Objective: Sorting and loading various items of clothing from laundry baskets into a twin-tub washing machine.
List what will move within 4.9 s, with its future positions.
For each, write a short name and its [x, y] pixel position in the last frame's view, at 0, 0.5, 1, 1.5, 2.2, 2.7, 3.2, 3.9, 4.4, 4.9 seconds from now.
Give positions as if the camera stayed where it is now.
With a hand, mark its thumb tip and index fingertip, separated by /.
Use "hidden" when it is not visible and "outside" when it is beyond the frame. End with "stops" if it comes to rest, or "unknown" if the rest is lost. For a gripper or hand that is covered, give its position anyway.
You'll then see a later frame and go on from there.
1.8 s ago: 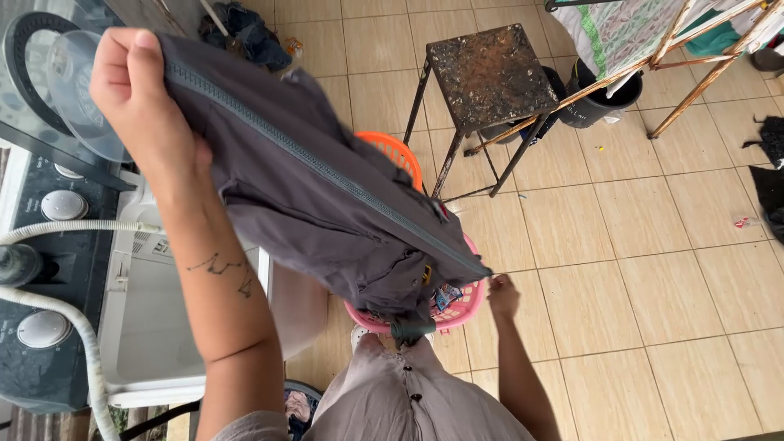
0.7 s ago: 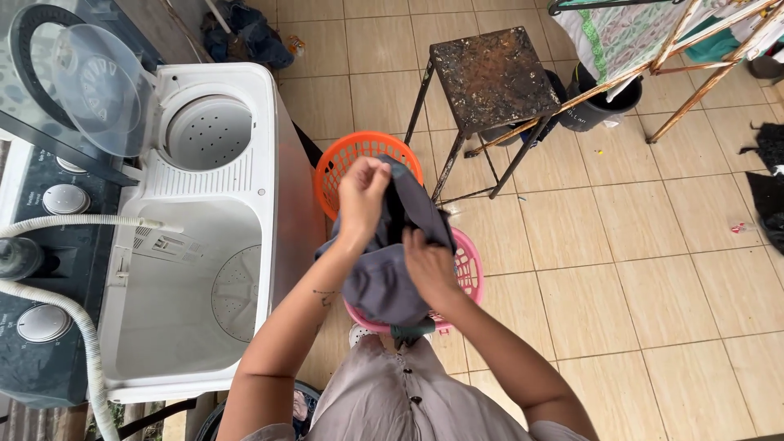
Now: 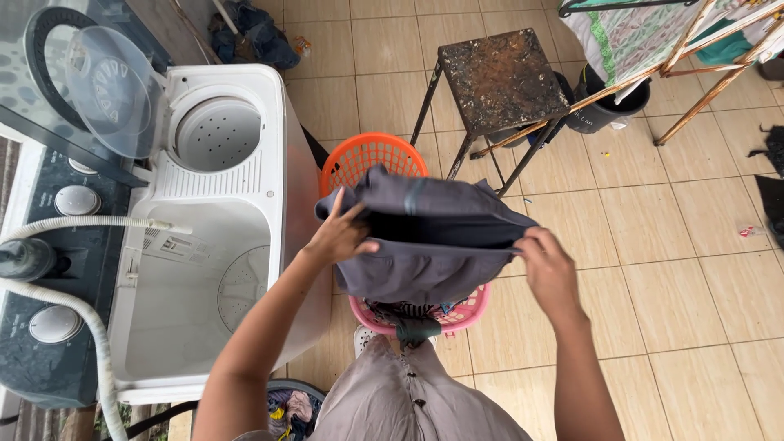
dark grey zip jacket: [423, 243] [434, 208] [419, 172] [402, 161] [377, 128] [376, 187] stops
left hand: [382, 247]/[367, 234] [304, 164]/[295, 151] [315, 83]/[303, 83] [394, 96]/[383, 62] [331, 180]/[325, 169] [333, 207]/[331, 202] [351, 231]/[351, 225] [377, 283]/[376, 280] [381, 302]/[379, 299] [378, 294]/[373, 312]
right hand: [519, 249]/[519, 249] [594, 180]/[597, 177] [527, 134]/[538, 130] [409, 92]/[424, 82] [381, 92]/[393, 86] [386, 176]/[384, 170] [423, 226]/[420, 226] [415, 337]/[426, 317] [418, 335]/[418, 328] [407, 319]/[408, 316]

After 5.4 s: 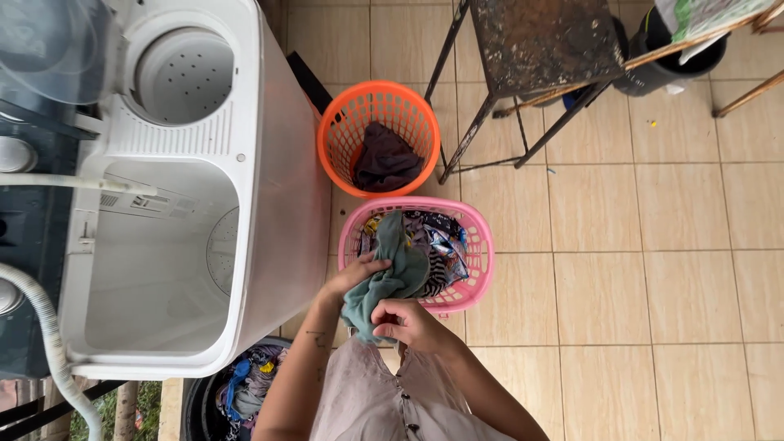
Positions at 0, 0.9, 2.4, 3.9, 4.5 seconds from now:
green garment: [383, 279] [368, 240] [306, 232] [98, 286] [92, 269]
left hand: [401, 265]/[401, 253] [311, 240]/[311, 204] [285, 249]/[268, 184] outside outside
right hand: [371, 329]/[374, 324] [454, 206]/[448, 203] [299, 224]/[294, 195] outside outside

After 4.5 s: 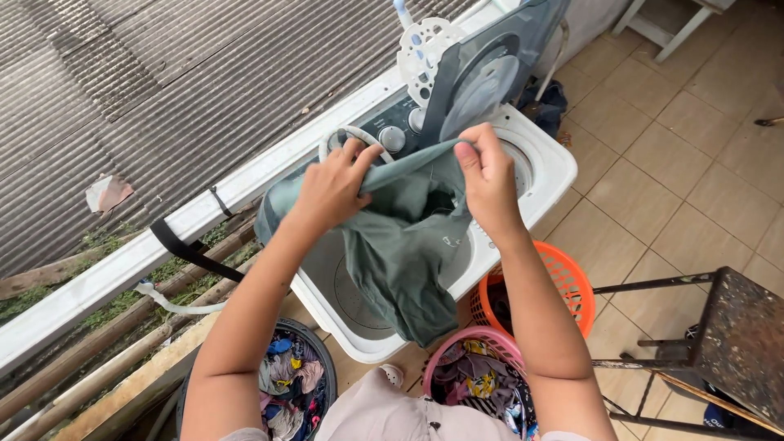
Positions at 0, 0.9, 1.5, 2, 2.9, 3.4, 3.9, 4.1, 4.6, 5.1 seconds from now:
green garment: [398, 239] [374, 220] [383, 237] [384, 251] [386, 272] stops
black and white striped shorts: [496, 398] [496, 398] [496, 398] [496, 398] [496, 398] [496, 398] [496, 398] [496, 398] [496, 398] [481, 432]
left hand: [364, 200]/[377, 147] [295, 151]/[307, 143] [331, 231]/[338, 219] [341, 224]/[346, 220] [384, 272]/[382, 272] [486, 327]/[485, 326] [477, 406]/[473, 406] [474, 413]/[472, 412] [466, 430]/[466, 430] [466, 426]/[466, 428]
right hand: [462, 143]/[460, 149] [406, 155]/[389, 133] [417, 203]/[415, 207] [408, 205]/[405, 204] [433, 257]/[428, 253] [545, 338]/[541, 331] outside outside outside/[495, 440] outside

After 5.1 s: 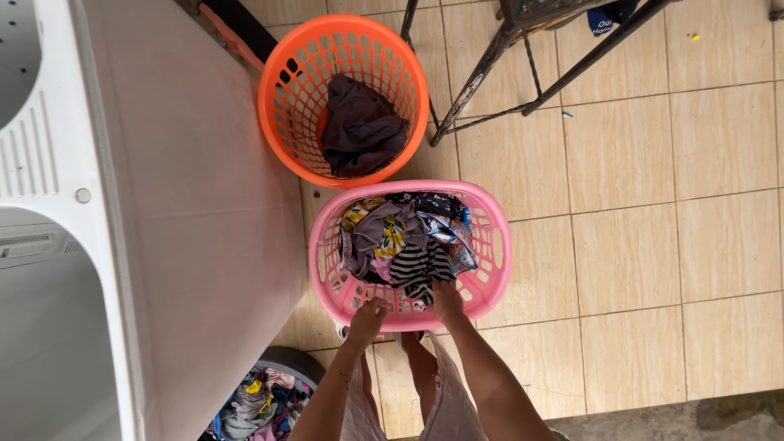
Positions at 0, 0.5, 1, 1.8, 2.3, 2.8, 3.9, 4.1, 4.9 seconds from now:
black and white striped shorts: [421, 269] [412, 284] [381, 299] [286, 289] [10, 406] outside [71, 306] [83, 284] [139, 293]
left hand: [388, 306]/[392, 303] [389, 315]/[379, 287] [331, 281]/[325, 264] outside unknown
right hand: [424, 310]/[432, 283] [413, 285]/[420, 274] [451, 392]/[447, 361] unknown

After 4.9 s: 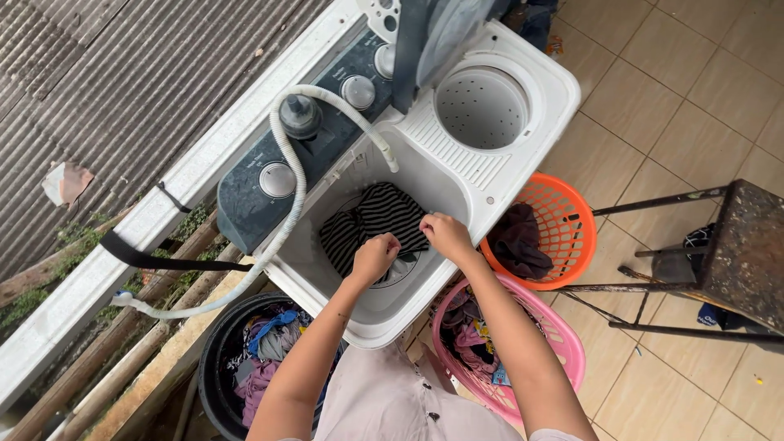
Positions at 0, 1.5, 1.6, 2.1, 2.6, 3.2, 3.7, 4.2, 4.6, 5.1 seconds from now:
yellow floral garment: [483, 331] [483, 331] [483, 331] [483, 331] [488, 329] [509, 358] [548, 384] [592, 412] [598, 404] [633, 412]
left hand: [396, 249]/[397, 249] [485, 362]/[482, 359] [483, 365]/[480, 364] [478, 355]/[476, 354] [467, 349]/[467, 350] [489, 354]/[490, 357] [527, 378]/[543, 351] [549, 372]/[558, 366] [542, 330]/[560, 324] [586, 293]/[577, 293]
right hand: [426, 229]/[424, 231] [541, 398]/[535, 390] [534, 394]/[528, 387] [510, 353]/[512, 346] [493, 334]/[507, 323] [515, 356]/[522, 358] [573, 398]/[597, 417] outside outside outside

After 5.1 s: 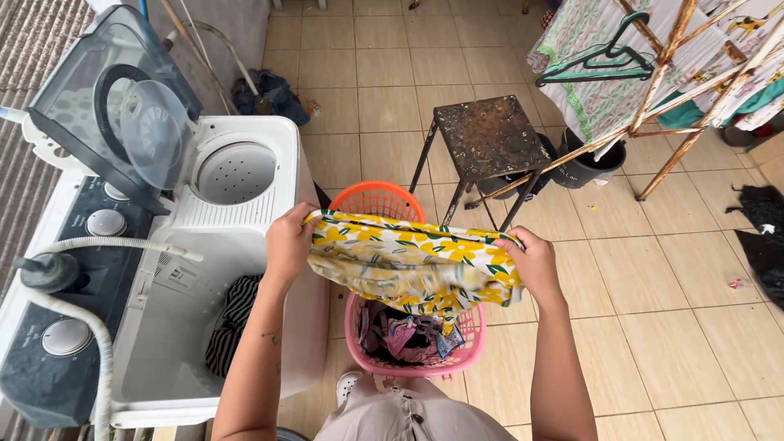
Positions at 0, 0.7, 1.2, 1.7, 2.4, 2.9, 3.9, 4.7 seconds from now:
yellow floral garment: [414, 261] [404, 259] [394, 264] [398, 270] [432, 250] [386, 256] [325, 254] [204, 262]
left hand: [319, 214]/[318, 219] [307, 205]/[309, 211] [393, 202]/[402, 197] [397, 213]/[407, 197] [364, 255]/[366, 244] [323, 214]/[328, 208] [300, 191]/[309, 185] [78, 237]/[95, 225]
right hand: [494, 242]/[501, 247] [484, 229]/[492, 236] [447, 241]/[439, 237] [432, 236]/[427, 228] [511, 214]/[483, 196] [507, 222]/[500, 220] [402, 228]/[413, 202] [244, 257]/[237, 226]

